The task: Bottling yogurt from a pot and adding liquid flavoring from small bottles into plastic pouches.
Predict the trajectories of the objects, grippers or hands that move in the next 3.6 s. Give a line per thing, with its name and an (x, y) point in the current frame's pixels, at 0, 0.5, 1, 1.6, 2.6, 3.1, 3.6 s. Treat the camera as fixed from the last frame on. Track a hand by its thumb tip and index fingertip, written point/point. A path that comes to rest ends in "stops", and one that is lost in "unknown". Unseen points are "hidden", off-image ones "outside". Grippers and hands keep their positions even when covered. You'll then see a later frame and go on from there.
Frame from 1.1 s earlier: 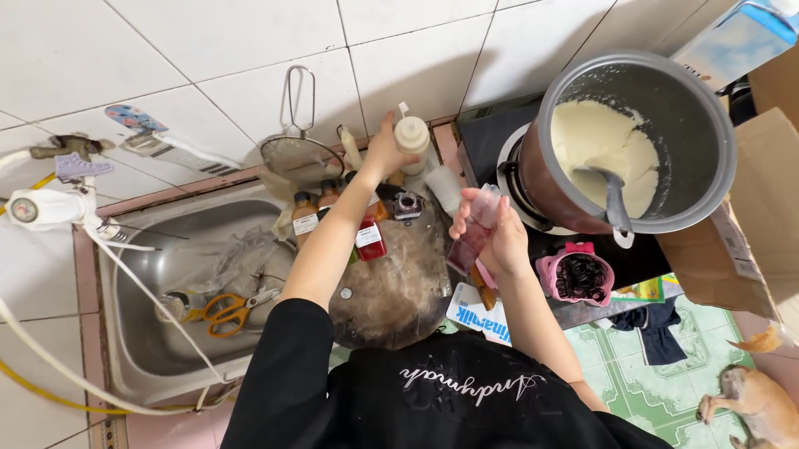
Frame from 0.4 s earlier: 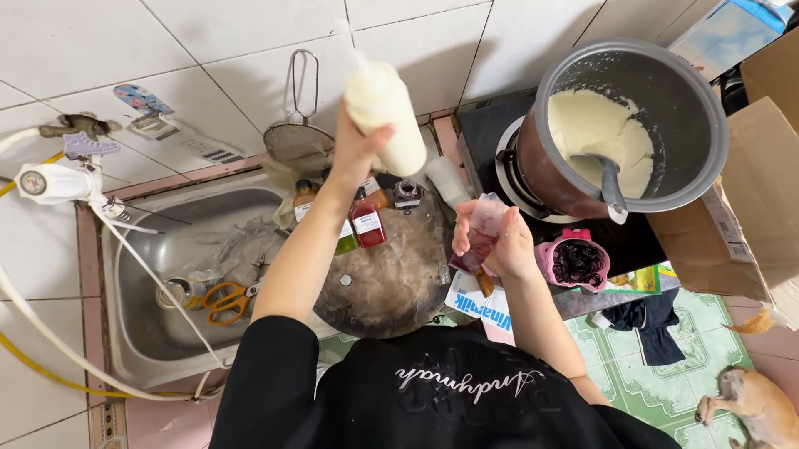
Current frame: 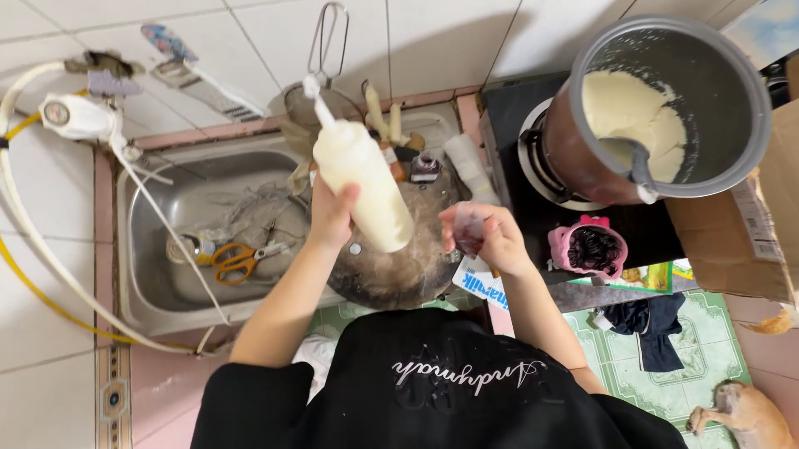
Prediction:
white plastic squeeze bottle: (362, 183) (383, 244) (363, 232) (327, 185) (435, 147) hidden hidden
clear plastic pouch with purple flavoring: (469, 229) (460, 239) (464, 236) (454, 246) (455, 249) (453, 216) hidden
left hand: (352, 184)/(365, 148) (402, 262)/(372, 224) (384, 252)/(345, 203) (334, 226)/(383, 158) (418, 146)/(446, 124) unknown
right hand: (503, 218)/(448, 214) (486, 230)/(438, 228) (496, 219)/(439, 221) (480, 229)/(428, 226) (444, 218)/(429, 208) (458, 183)/(463, 148) (455, 176)/(467, 139)

